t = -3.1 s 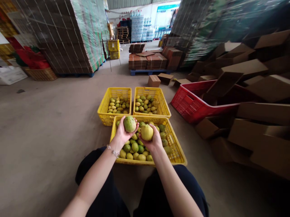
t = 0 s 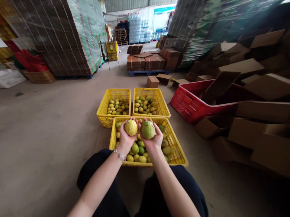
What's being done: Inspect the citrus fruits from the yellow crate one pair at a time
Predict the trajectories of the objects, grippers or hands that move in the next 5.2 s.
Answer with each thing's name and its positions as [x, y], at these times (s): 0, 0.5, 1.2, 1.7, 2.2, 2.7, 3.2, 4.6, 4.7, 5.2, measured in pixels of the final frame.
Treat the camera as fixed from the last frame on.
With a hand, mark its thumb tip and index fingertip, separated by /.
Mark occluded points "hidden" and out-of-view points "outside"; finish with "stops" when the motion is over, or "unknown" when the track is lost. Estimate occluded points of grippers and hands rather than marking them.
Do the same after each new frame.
round green citrus fruit: [148, 130] [146, 131] [147, 131] [148, 132] [147, 131] [141, 135] hidden hidden hidden hidden
round yellow citrus fruit: [131, 127] [131, 128] [131, 129] [131, 129] [132, 127] [121, 123] [99, 120] [159, 99] [162, 97] hidden
left hand: [128, 120]/[130, 118] [127, 121]/[129, 118] [128, 119]/[130, 118] [128, 119]/[130, 119] [128, 119]/[131, 117] [120, 118]/[122, 114] [108, 117]/[111, 112] [150, 102]/[151, 105] [148, 109]/[147, 112] [120, 128]/[122, 124]
right hand: [153, 124]/[151, 120] [149, 123]/[149, 121] [151, 123]/[149, 121] [151, 124]/[150, 122] [152, 123]/[149, 120] [144, 130]/[142, 128] unknown

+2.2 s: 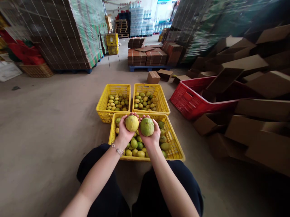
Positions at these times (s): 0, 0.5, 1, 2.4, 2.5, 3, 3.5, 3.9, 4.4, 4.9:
round green citrus fruit: [147, 127] [141, 130] hidden hidden hidden hidden hidden hidden hidden hidden
round yellow citrus fruit: [132, 123] [121, 118] [98, 115] [160, 95] [163, 93] hidden hidden hidden hidden hidden
large bumpy green citrus fruit: hidden hidden hidden hidden hidden hidden [126, 122] [144, 124] [164, 127] [174, 125]
left hand: [128, 115]/[131, 113] [120, 114]/[122, 110] [108, 113]/[110, 107] [151, 98]/[151, 101] [148, 105]/[147, 108] [120, 123]/[122, 120] [127, 122]/[124, 120] [142, 116]/[148, 125] unknown
right hand: [152, 119]/[149, 116] [143, 125]/[141, 124] unknown

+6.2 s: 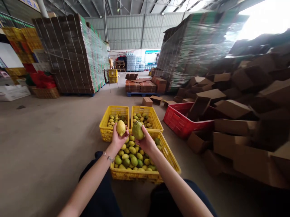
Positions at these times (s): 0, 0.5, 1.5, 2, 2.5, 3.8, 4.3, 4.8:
large bumpy green citrus fruit: [138, 130] [147, 132] [151, 139] [146, 142] [145, 142] [149, 135] [150, 136] [150, 142]
oval yellow lemon: [121, 128] [135, 130] [139, 139] [136, 141] [134, 141] [138, 135] [133, 136] [130, 139]
left hand: [117, 122]/[125, 125] [139, 133]/[135, 127] [143, 145]/[141, 135] [135, 133]/[138, 139] [133, 134]/[136, 139] [142, 138]/[137, 129] [131, 131]/[135, 131] [129, 134]/[135, 133]
right hand: [140, 124]/[136, 130] [143, 137]/[146, 131] [146, 143]/[148, 132] [145, 135]/[142, 139] [145, 134]/[140, 142] [144, 139]/[151, 132] [150, 132]/[148, 132] [151, 135]/[148, 135]

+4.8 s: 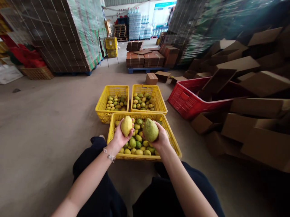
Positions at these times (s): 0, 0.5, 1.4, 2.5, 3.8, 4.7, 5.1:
oval yellow lemon: [126, 126] [127, 127] [130, 128] [129, 131] [130, 132] [129, 128] [130, 126]

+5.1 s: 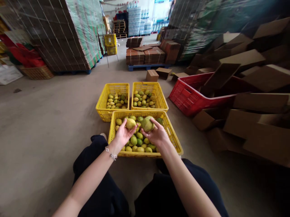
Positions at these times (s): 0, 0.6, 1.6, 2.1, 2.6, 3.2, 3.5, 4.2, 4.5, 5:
large bumpy green citrus fruit: [148, 124] [146, 122] [143, 122] [141, 126] [143, 124] [145, 128] [145, 128] [146, 128] [146, 129] [148, 129]
oval yellow lemon: [130, 124] [131, 122] [131, 120] [130, 123] [128, 124] stops
left hand: [127, 119]/[133, 119] [136, 125]/[132, 116] [127, 115]/[131, 115] [132, 119]/[133, 118] [125, 119]/[131, 117] [126, 118]/[131, 118] [124, 117]/[127, 118] [122, 119]/[124, 119] [123, 119]/[127, 119] [125, 118]/[127, 118]
right hand: [149, 120]/[148, 120] [141, 128]/[148, 116] [144, 121]/[144, 118] [136, 124]/[138, 121] [145, 117]/[143, 117] [146, 118]/[144, 119] [146, 118]/[144, 119] [146, 119]/[146, 119] [149, 120]/[146, 121] [150, 120]/[148, 120]

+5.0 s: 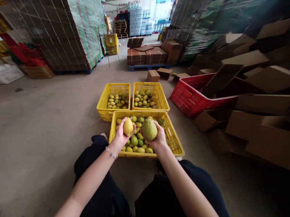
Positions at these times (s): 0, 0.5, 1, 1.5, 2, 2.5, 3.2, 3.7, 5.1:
left hand: [126, 118]/[129, 118] [125, 119]/[130, 121] [126, 122]/[131, 121] [128, 119]/[130, 122] [128, 122]/[133, 124] [126, 119]/[128, 121] [126, 121]/[130, 122] [126, 123]/[131, 121] [127, 122]/[132, 122]
right hand: [151, 121]/[149, 121] [154, 124]/[153, 122] [153, 125]/[151, 123] [154, 123]/[152, 123] [155, 125]/[153, 124] [155, 124]/[153, 125] [157, 126]/[154, 125] [155, 122]/[149, 120] [149, 122]/[145, 123]

